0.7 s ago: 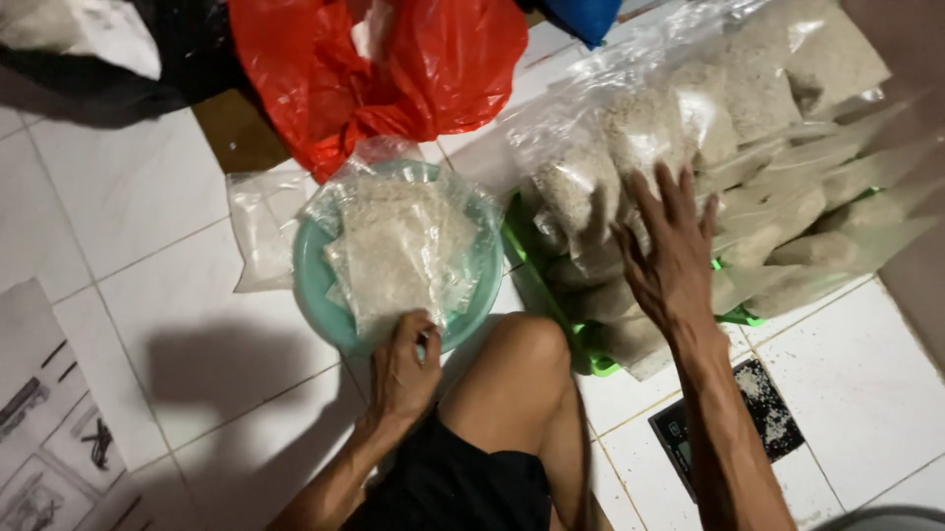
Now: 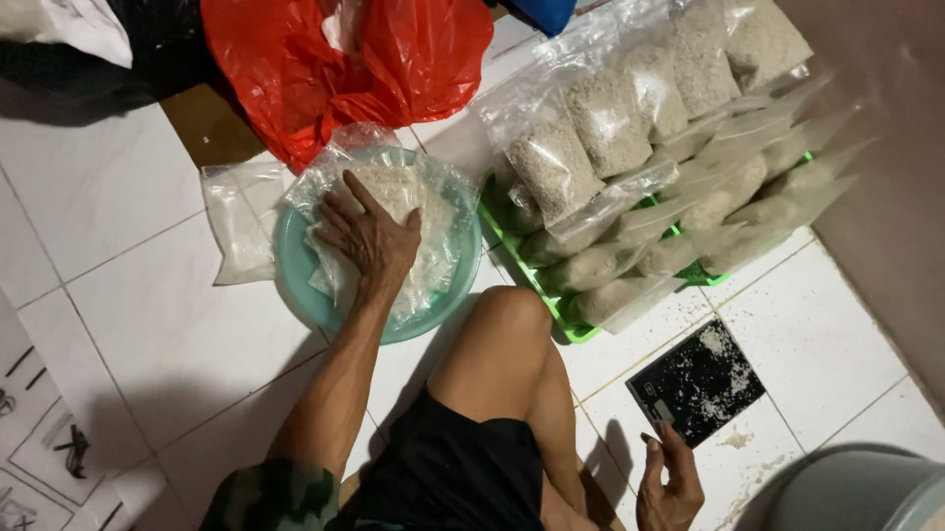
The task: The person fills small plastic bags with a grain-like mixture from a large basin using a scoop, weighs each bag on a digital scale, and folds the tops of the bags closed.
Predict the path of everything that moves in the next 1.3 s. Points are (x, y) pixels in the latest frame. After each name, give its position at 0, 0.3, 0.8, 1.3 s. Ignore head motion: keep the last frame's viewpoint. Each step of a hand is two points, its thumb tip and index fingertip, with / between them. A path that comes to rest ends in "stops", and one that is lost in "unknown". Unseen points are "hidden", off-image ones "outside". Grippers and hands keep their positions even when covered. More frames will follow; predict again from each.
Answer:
empty clear plastic bag: (378, 236) (380, 233) (491, 274) (707, 468)
left hand: (419, 210)/(341, 175) (414, 211)/(338, 168) (511, 206)/(441, 147) (726, 398)/(668, 362)
right hand: (655, 443)/(662, 425) (649, 447)/(656, 425) (634, 463)/(649, 431) outside

